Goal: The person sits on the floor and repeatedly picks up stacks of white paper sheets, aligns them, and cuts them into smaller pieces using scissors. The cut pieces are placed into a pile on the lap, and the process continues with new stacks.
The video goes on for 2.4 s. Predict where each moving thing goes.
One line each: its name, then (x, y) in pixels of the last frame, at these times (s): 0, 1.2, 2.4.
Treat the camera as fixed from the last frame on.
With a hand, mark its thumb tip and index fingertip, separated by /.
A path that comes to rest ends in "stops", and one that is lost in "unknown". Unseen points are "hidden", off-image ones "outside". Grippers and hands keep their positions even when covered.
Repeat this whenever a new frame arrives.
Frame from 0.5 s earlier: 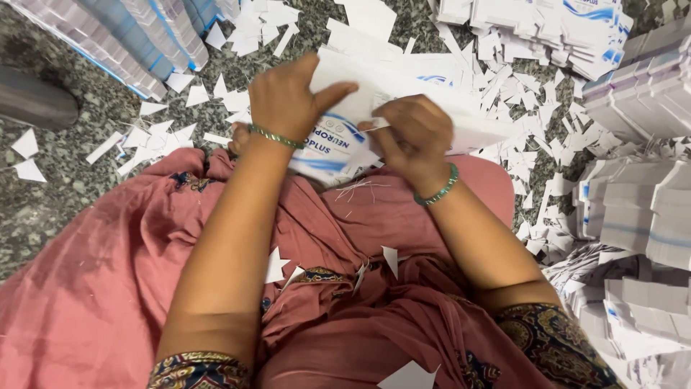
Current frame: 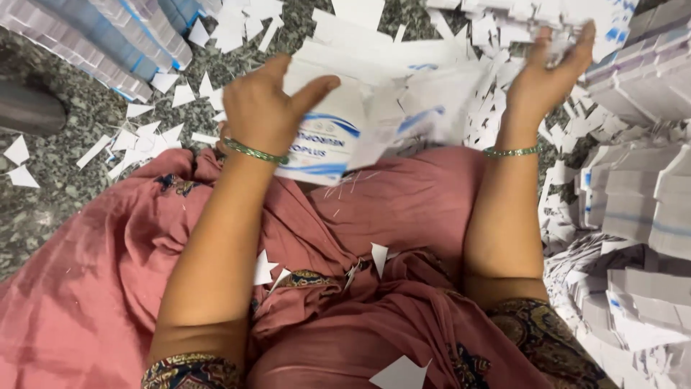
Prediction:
stack of printed white carton sheets: (322, 135) (346, 122) (295, 110)
left hand: (336, 83)/(291, 80) (363, 91)/(316, 93) (364, 107)/(350, 85)
right hand: (545, 32)/(585, 29) (387, 66)/(390, 69) (372, 79)/(383, 91)

